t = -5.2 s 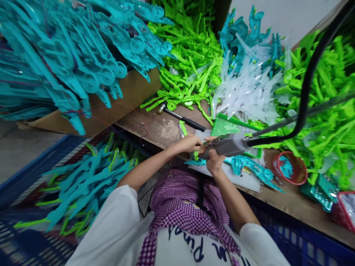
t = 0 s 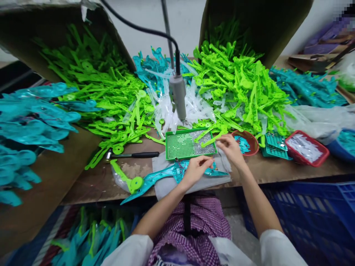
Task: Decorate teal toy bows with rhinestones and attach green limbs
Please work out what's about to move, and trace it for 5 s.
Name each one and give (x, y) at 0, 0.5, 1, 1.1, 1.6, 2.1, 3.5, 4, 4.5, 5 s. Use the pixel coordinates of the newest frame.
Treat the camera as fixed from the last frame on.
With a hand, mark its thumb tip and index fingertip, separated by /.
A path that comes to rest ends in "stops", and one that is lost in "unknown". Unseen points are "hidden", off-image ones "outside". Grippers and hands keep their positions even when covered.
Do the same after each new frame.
teal toy bow body: (178, 171) (177, 169) (176, 170) (176, 170) (173, 173) (172, 172) (171, 180) (170, 179) (173, 176) (173, 174)
green bow limb with round hub: (219, 134) (215, 138) (221, 139) (231, 143) (226, 174) (227, 171) (215, 164) stops
left hand: (215, 161)/(214, 162) (192, 176)/(192, 179) (198, 180)/(201, 179) (199, 177)/(202, 176) (194, 180)/(196, 181) (192, 181)/(195, 182) (202, 168)/(203, 171) (199, 173)/(201, 174) (209, 179)/(212, 173) (206, 175)/(209, 176)
right hand: (216, 144)/(215, 141) (209, 129)/(208, 128) (228, 129)/(241, 118) (231, 136)/(244, 125) (226, 172)/(225, 168) (230, 171)/(228, 167) (217, 167)/(215, 163) (212, 174)/(211, 164) (214, 177)/(214, 184) (213, 178)/(213, 177)

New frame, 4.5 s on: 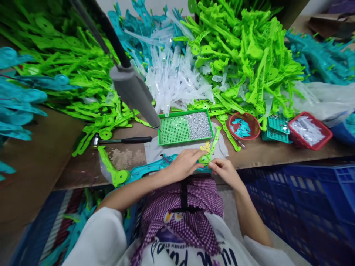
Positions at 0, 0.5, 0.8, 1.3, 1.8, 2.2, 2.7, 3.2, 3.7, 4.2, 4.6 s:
left hand: (203, 164)/(207, 158) (201, 160)/(204, 161) (205, 161)/(208, 161) (209, 160)/(210, 160) (212, 160)/(214, 155) (209, 158)/(208, 140) (193, 167)/(195, 167) (161, 175)/(165, 172) (212, 173)/(212, 159) (207, 173)/(210, 164) (207, 172)/(211, 164)
right hand: (209, 162)/(209, 168) (208, 162)/(208, 161) (208, 161)/(207, 163) (211, 161)/(210, 160) (216, 158)/(214, 158) (221, 135)/(220, 135) (210, 152)/(212, 155) (201, 163)/(201, 164) (221, 137)/(220, 136) (220, 141)/(219, 141) (220, 141)/(220, 141)

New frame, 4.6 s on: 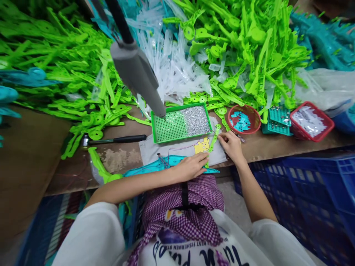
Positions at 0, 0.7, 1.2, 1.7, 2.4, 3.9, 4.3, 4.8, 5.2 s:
left hand: (206, 170)/(210, 161) (206, 171)/(210, 161) (206, 170)/(210, 160) (206, 153)/(204, 141) (216, 151)/(218, 146) (209, 151)/(206, 153) (210, 152)/(207, 148) stops
right hand: (219, 137)/(219, 137) (218, 137)/(216, 137) (217, 136)/(216, 136) (217, 136)/(216, 136) (217, 137)/(216, 137) (217, 138)/(216, 137) (217, 138)/(216, 137) (223, 142)/(219, 137) (217, 150)/(214, 143)

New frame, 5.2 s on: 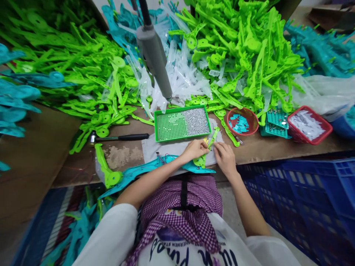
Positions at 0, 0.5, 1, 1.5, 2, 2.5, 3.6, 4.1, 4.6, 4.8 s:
left hand: (208, 152)/(208, 150) (209, 150)/(208, 150) (204, 152)/(206, 152) (203, 165)/(205, 160) (192, 160)/(200, 159) (193, 161)/(199, 160) (195, 163)/(197, 164) (195, 162)/(196, 164) (189, 167)/(195, 163) (187, 164)/(191, 164)
right hand: (215, 150)/(213, 143) (214, 151)/(211, 144) (210, 151)/(210, 147) (209, 150)/(210, 147) (208, 151)/(210, 147) (208, 155)/(211, 146) (204, 162)/(202, 160) (204, 162)/(202, 161) (201, 161)/(203, 160) (200, 161)/(204, 161)

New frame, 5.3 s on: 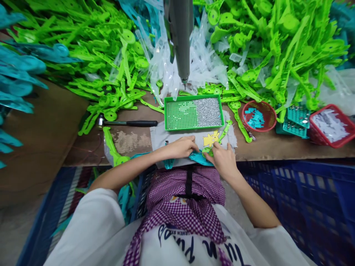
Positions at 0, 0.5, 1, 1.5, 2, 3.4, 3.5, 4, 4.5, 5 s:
clear plastic limb cover: hidden hidden hidden hidden hidden (208, 62) (218, 66) (256, 124) (229, 140) (226, 139)
left hand: (192, 149)/(200, 153) (190, 151)/(196, 155) (188, 148)/(191, 157) (190, 149)/(189, 156) (190, 149)/(194, 155) (175, 154)/(181, 149) (179, 155)/(185, 150) (216, 150)/(217, 143) (214, 168)/(214, 147) (213, 168)/(214, 147)
right hand: (206, 152)/(212, 153) (206, 153)/(211, 152) (206, 152)/(211, 151) (206, 152)/(211, 151) (229, 148)/(223, 142) (208, 78)/(206, 71) (221, 85)/(219, 72) (238, 145)/(246, 139) (221, 150)/(221, 150) (218, 148)/(221, 148)

